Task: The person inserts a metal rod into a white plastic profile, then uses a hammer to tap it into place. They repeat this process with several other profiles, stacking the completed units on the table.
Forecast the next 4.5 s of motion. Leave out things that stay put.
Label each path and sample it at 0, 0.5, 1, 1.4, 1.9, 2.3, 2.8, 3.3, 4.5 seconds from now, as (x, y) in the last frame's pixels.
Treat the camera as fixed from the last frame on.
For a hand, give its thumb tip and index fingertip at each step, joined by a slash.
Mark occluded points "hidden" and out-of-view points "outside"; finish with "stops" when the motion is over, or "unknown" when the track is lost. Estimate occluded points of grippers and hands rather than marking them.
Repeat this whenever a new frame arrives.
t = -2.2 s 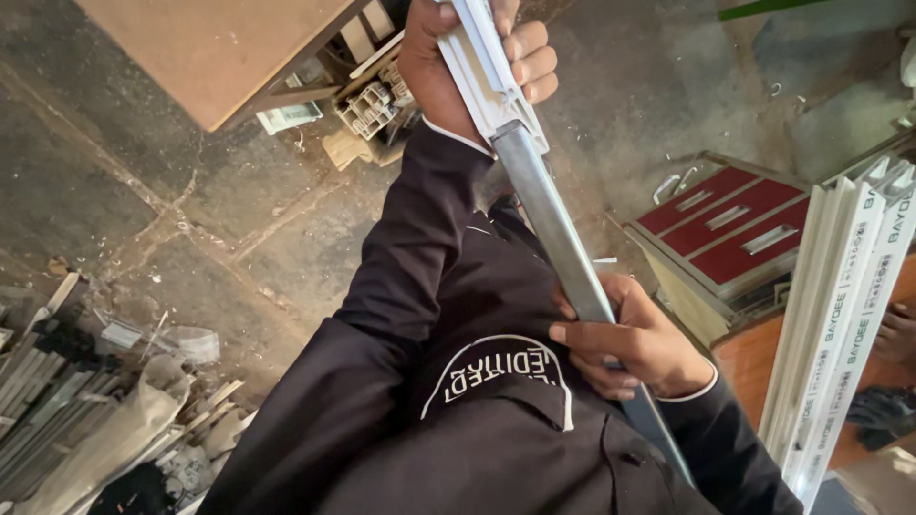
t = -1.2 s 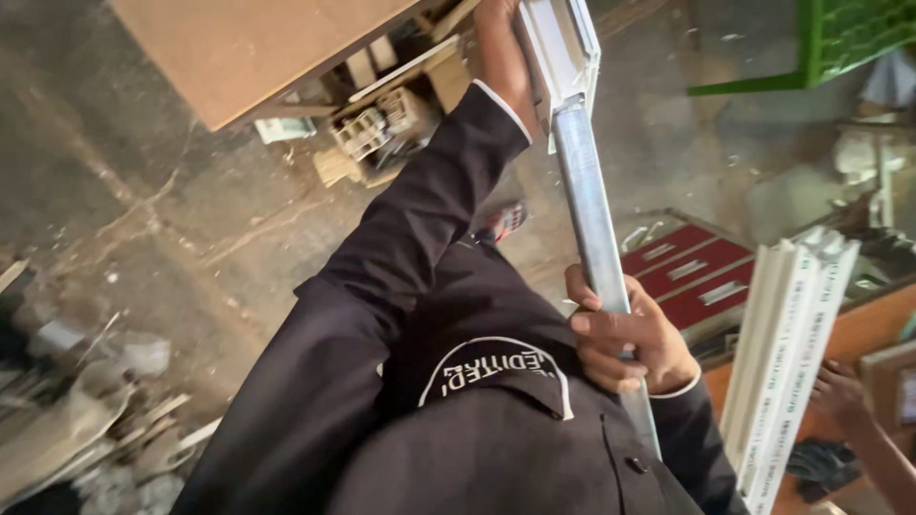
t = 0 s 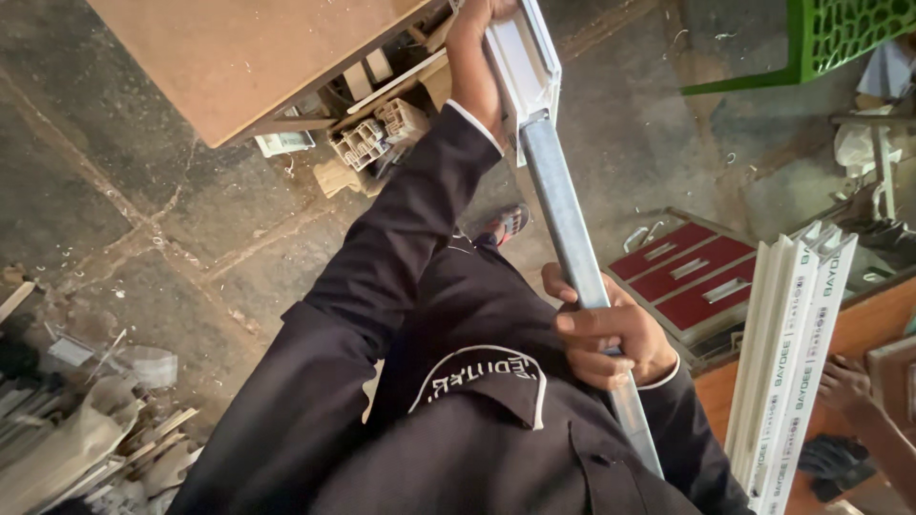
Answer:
white plastic profile: (521, 50) (510, 74) (508, 70) (528, 51) (544, 15) (533, 17) (540, 31) (545, 37) (552, 29)
grey metal rod: (588, 289) (589, 286) (591, 284) (625, 307) (708, 316) (664, 311) (639, 294) (626, 294) hidden
left hand: outside/(510, 15) (481, 20)/(496, 36) (490, 13)/(508, 48) (510, 10)/(535, 31) outside outside outside outside (559, 74)/(594, 88)
right hand: (568, 326)/(578, 298) (562, 315)/(576, 289) (558, 306)/(578, 283) (589, 338)/(604, 324) (706, 325)/(672, 323) (690, 307)/(623, 307) (647, 287)/(604, 301) (627, 287)/(595, 295) unknown

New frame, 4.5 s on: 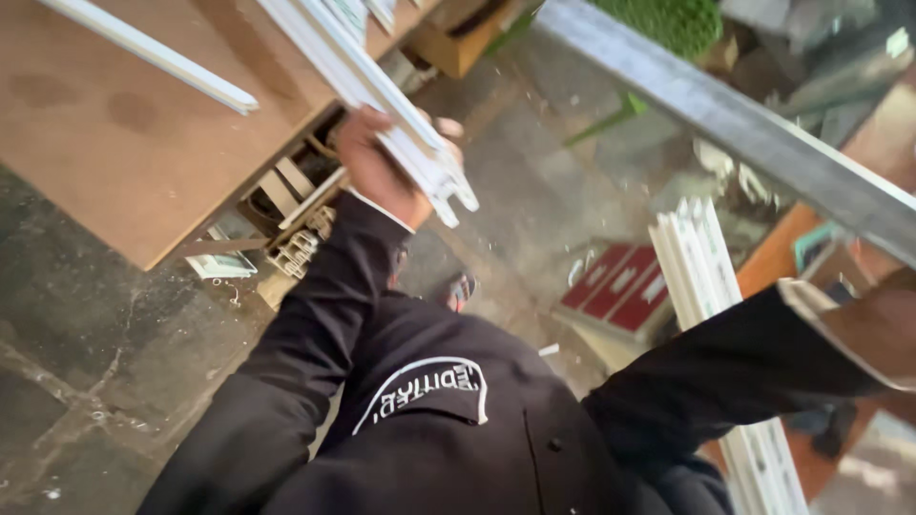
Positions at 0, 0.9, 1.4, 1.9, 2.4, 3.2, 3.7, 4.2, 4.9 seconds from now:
white plastic profile: (365, 89) (399, 103) (383, 100) (413, 121) (414, 129) (395, 131) (382, 124) (378, 119) (379, 114)
grey metal rod: hidden (558, 216) (530, 229) (496, 201) (541, 255) (530, 282) (511, 313) (502, 304) (505, 292)
left hand: (383, 116)/(414, 120) (415, 133)/(457, 90) (418, 131)/(460, 102) (406, 119)/(468, 92) (408, 129)/(449, 111) (367, 106)/(392, 92) (358, 98)/(372, 87) (343, 91)/(363, 85) (355, 94)/(367, 92)

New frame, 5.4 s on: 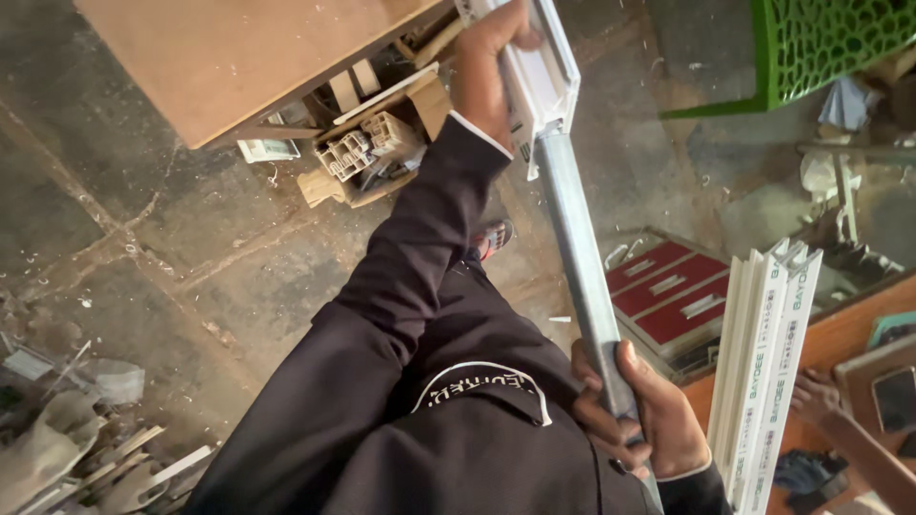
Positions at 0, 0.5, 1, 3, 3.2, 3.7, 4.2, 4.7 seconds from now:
white plastic profile: (538, 64) (543, 69) (526, 81) (509, 73) (524, 62) (539, 4) (524, 10) (503, 23)
grey metal rod: (595, 315) (598, 313) (595, 317) (602, 313) (638, 336) (642, 337) (617, 325) (609, 320)
left hand: (523, 25)/(519, 46) (527, 22)/(522, 45) (522, 46)/(502, 71) (490, 15)/(506, 39) (518, 26)/(535, 44) outside outside outside
right hand: (639, 336)/(600, 386) (631, 335)/(610, 390) (635, 332)/(607, 385) (594, 325)/(599, 348) (616, 331)/(628, 365) (628, 357)/(615, 355) (617, 347)/(607, 347) (610, 346)/(608, 326)

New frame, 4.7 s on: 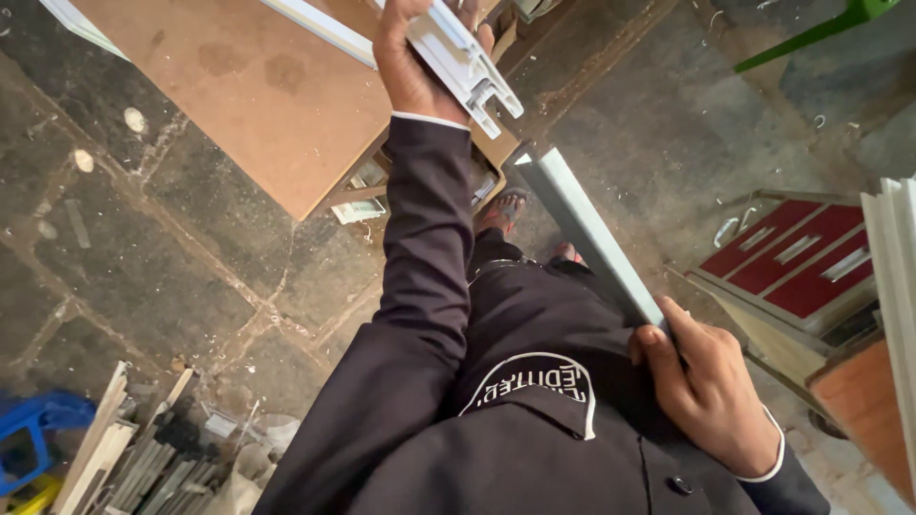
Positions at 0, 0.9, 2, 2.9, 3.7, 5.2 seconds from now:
white plastic profile: (458, 54) (498, 82) (520, 107) (510, 125) (495, 125) hidden
grey metal rod: (641, 303) (635, 301) (650, 311) (614, 291) (609, 291) (619, 260)
left hand: outside/(431, 0) (447, 42)/(489, 33) (464, 51)/(513, 57) (494, 85)/(483, 87) (490, 84)/(474, 80) unknown
right hand: (647, 330)/(643, 309) (635, 326)/(646, 308) (656, 333)/(657, 308) (624, 291)/(623, 337) (619, 279)/(619, 334) (636, 255)/(635, 306)

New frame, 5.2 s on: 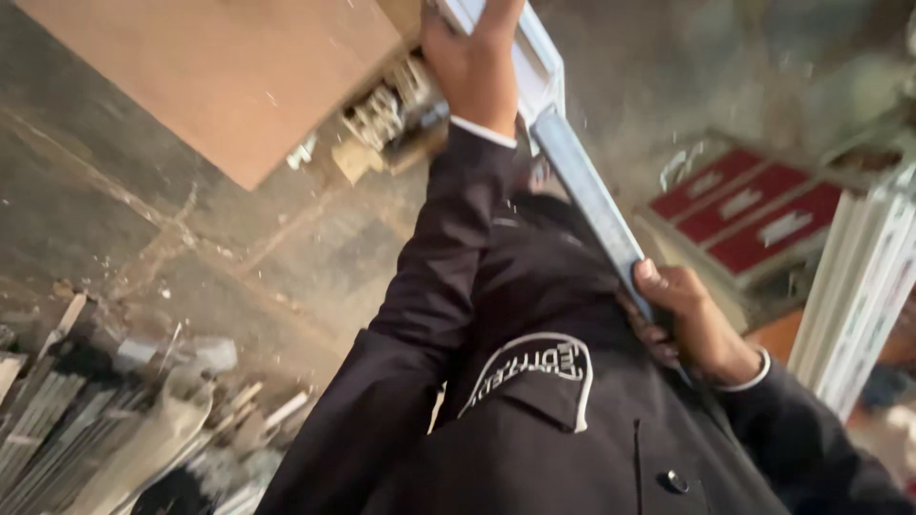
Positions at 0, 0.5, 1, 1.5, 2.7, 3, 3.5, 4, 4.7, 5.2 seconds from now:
white plastic profile: hidden outside outside (489, 3) outside outside outside outside outside outside
grey metal rod: (627, 260) (597, 259) (604, 232) (608, 250) (703, 221) outside (637, 244) (685, 238) (909, 277) (830, 271)
right hand: (649, 260)/(636, 310) (612, 255)/(606, 305) (613, 225)/(600, 270) (613, 258)/(606, 285) (713, 245)/(741, 233) outside (642, 255)/(658, 242) (673, 264)/(711, 251) (866, 314)/(821, 268) (770, 276)/(748, 270)

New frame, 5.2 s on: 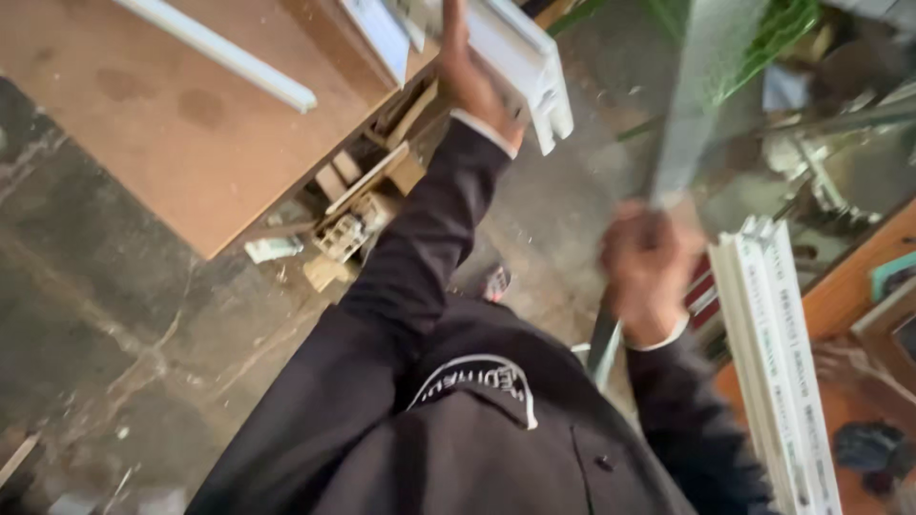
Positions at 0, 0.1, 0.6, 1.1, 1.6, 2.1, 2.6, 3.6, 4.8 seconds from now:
white plastic profile: (515, 54) (541, 42) (531, 56) (516, 61) (518, 64) (503, 60) (467, 75) (479, 106) (486, 124)
grey metal rod: (667, 193) (774, 183) (705, 175) (735, 190) (779, 195) (718, 216) (587, 295) (588, 286) (601, 290)
left hand: (452, 10)/outside (451, 12)/outside (455, 14)/outside (455, 16)/outside (448, 13)/(479, 2) (445, 11)/(480, 4) (428, 34)/(464, 37) (450, 78)/(471, 76) (463, 101)/(478, 99)
right hand: (632, 204)/(623, 212) (756, 181)/(716, 194) (653, 196)/(647, 205) (688, 198)/(686, 207) (750, 186)/(719, 191) (686, 247)/(664, 249) (600, 317)/(577, 306) (597, 306)/(596, 321) (608, 295)/(617, 335)

